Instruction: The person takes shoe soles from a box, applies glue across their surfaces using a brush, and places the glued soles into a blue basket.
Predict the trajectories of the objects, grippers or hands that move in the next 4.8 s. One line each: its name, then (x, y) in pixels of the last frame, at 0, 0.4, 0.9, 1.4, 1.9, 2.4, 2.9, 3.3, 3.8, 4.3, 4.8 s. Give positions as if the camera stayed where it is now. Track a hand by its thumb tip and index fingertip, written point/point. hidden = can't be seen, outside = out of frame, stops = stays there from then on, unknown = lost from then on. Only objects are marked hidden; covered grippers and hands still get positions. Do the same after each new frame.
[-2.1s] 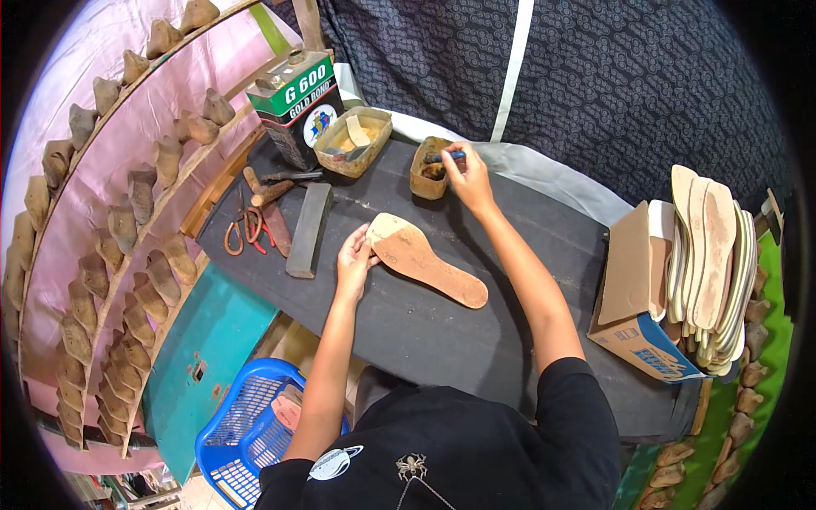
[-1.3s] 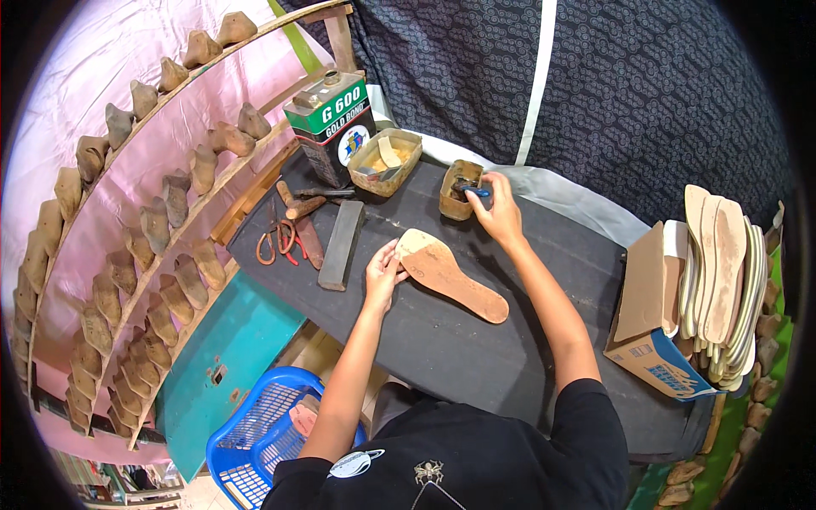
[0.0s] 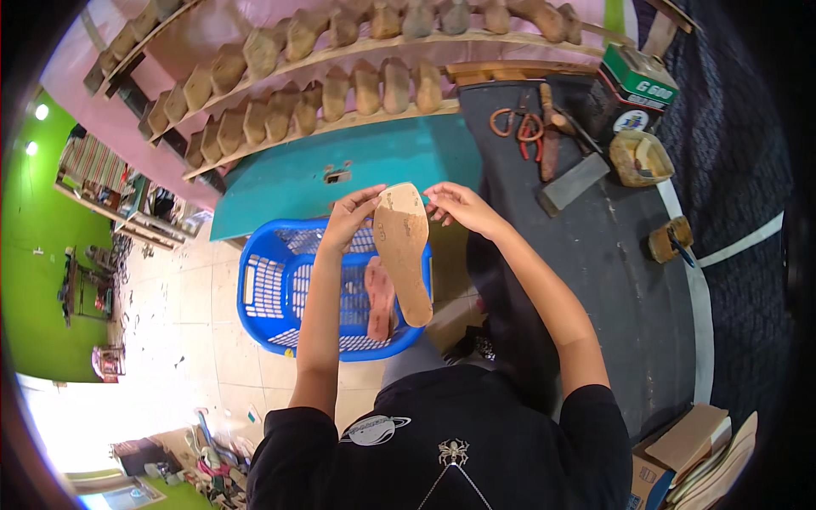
tan glue-coated shoe sole: (404, 252) (379, 280) (384, 295) (387, 297) (397, 284) stops
beige shoe sole with brown patches: hidden hidden hidden hidden hidden hidden hidden hidden hidden (711, 371) (618, 293)
left hand: (378, 201)/(383, 190) (363, 246)/(366, 239) (374, 261)/(379, 256) (378, 265)/(380, 261) (459, 238)/(465, 227) (671, 343)/(687, 333) (702, 461)/(717, 451) (701, 475)/(716, 463) (724, 462)/(724, 458) (725, 300)/(729, 327) (599, 220)/(606, 236)
right hand: (433, 196)/(426, 197) (404, 252)/(403, 254) (410, 291)/(408, 291) (417, 295)/(415, 294) (473, 274)/(476, 262) (660, 390)/(671, 382) (669, 505)/outside unknown

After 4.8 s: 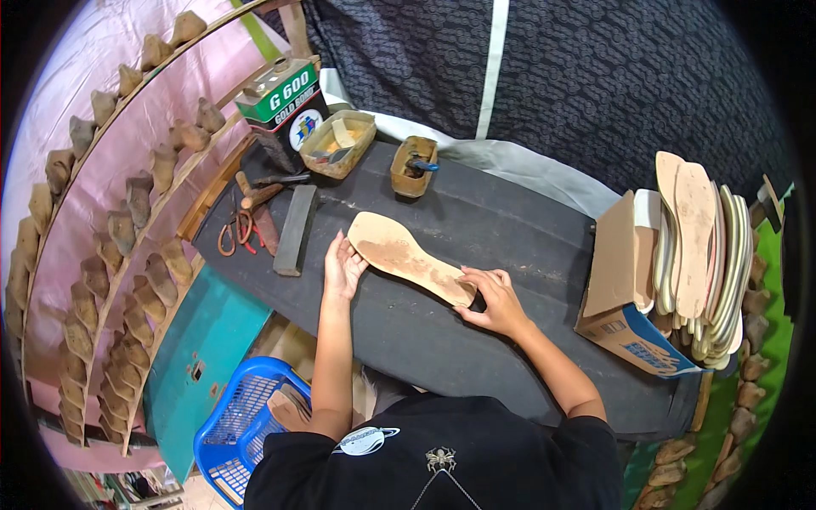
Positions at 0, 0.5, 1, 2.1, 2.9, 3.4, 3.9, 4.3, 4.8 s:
blue-handled glue brush: (422, 166) (422, 166) (426, 169) (431, 193) (395, 252) (401, 260) (410, 275) (414, 283) (428, 274)
left hand: (339, 233)/(362, 231) (353, 216)/(362, 216) (356, 220)/(362, 216) stops
right hand: (462, 310)/(467, 280) (458, 223)/(467, 193) (423, 174)/(427, 163) (446, 199)/(443, 190) (413, 267)/(405, 257) (420, 276)/(414, 266) (427, 290)/(421, 281) (430, 293)/(424, 285) (440, 286)/(437, 278)

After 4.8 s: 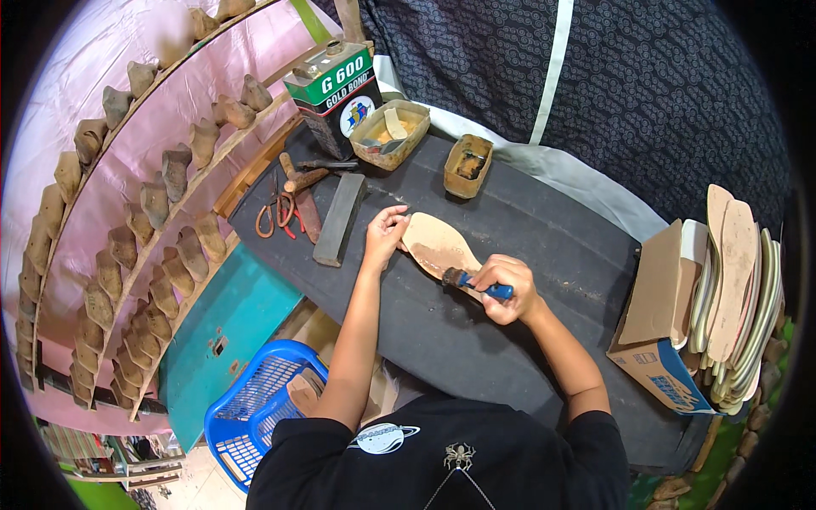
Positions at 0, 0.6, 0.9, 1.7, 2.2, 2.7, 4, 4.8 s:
blue-handled glue brush: (477, 283) (483, 278) (456, 252) (465, 250) (479, 257) (481, 258) (506, 252) (479, 158)
right hand: (485, 295)/(484, 287) (486, 286)/(488, 278) (469, 263)/(469, 253) (473, 252)/(475, 243) (481, 249)/(487, 250) (483, 243)/(487, 248) (517, 224)/(516, 238) (473, 148)/(479, 148)

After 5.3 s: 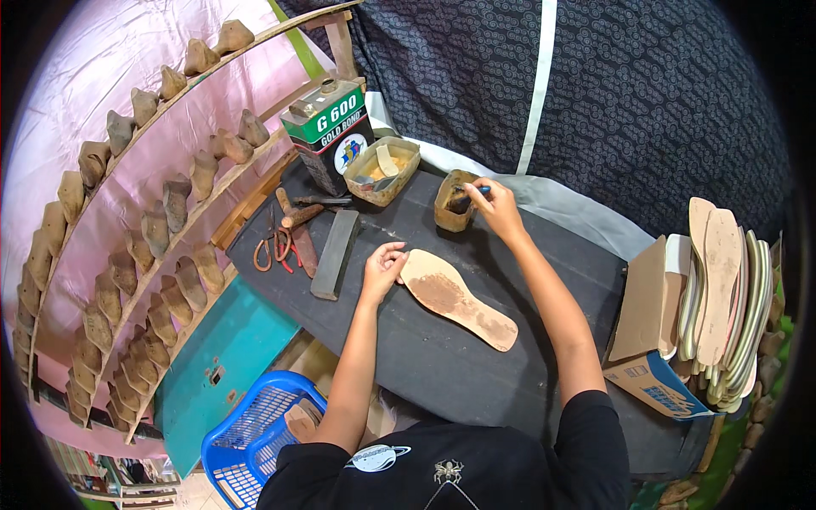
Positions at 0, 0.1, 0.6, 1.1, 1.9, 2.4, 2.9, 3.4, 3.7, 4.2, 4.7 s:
blue-handled glue brush: (472, 193) (475, 192) (495, 232) (477, 267) (478, 276) (480, 275) (477, 261) (479, 258) (501, 283) (509, 298) (516, 300)
right hand: (468, 189)/(472, 192) (476, 186)/(478, 190) (537, 216)/(518, 224) (500, 258)/(491, 263) (492, 262)/(488, 270) (494, 261)/(493, 270) (499, 243)/(493, 254) (500, 242)/(495, 253) (513, 255)/(510, 271) (522, 272)/(516, 287) (530, 276)/(523, 290)

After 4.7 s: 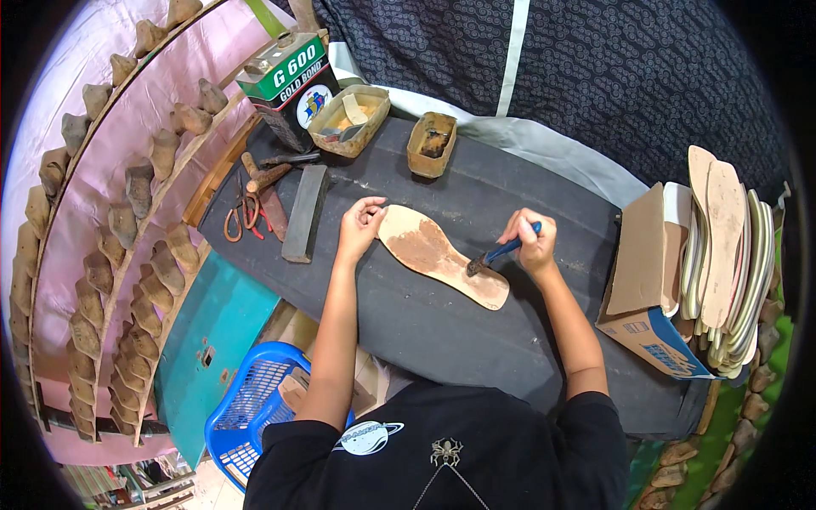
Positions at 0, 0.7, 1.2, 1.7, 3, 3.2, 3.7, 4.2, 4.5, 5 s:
blue-handled glue brush: (502, 249) (507, 241) (523, 254) (534, 263) (537, 285) (523, 302) (533, 296) (523, 322) (521, 312) (526, 308)
right hand: (516, 222)/(510, 237) (529, 216)/(517, 232) (540, 226)/(531, 243) (553, 235)/(543, 254) (544, 280)/(548, 285) (513, 307)/(527, 308) (537, 293)/(539, 301) (522, 323)/(529, 328) (513, 327)/(522, 323) (516, 325)/(525, 319)

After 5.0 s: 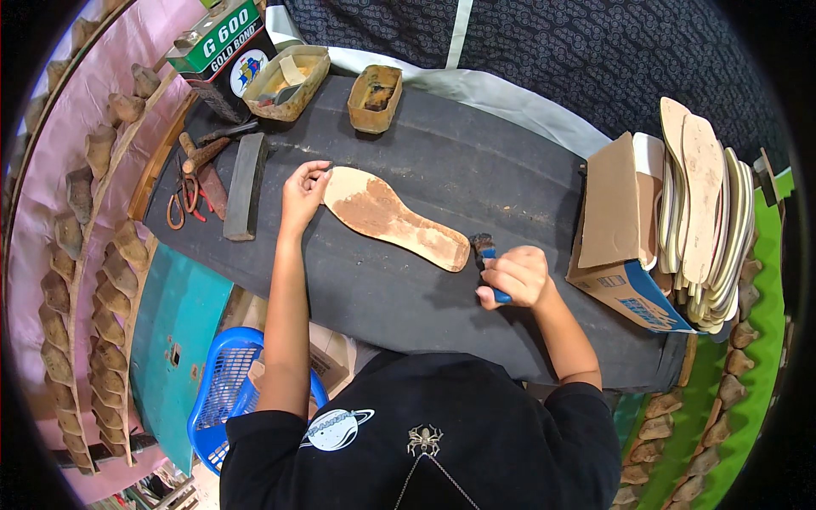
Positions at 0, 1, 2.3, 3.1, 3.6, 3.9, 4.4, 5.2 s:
blue-handled glue brush: (491, 266) (459, 270) (390, 79) (418, 82) (447, 210) (425, 225) (433, 230) (461, 245)
right hand: (481, 285)/(491, 278) (464, 274)/(472, 274) (380, 62)/(396, 68) (440, 61)/(436, 74) (477, 187)/(473, 197) (436, 227)/(441, 226) (441, 223)/(448, 226) (469, 230)/(482, 241)

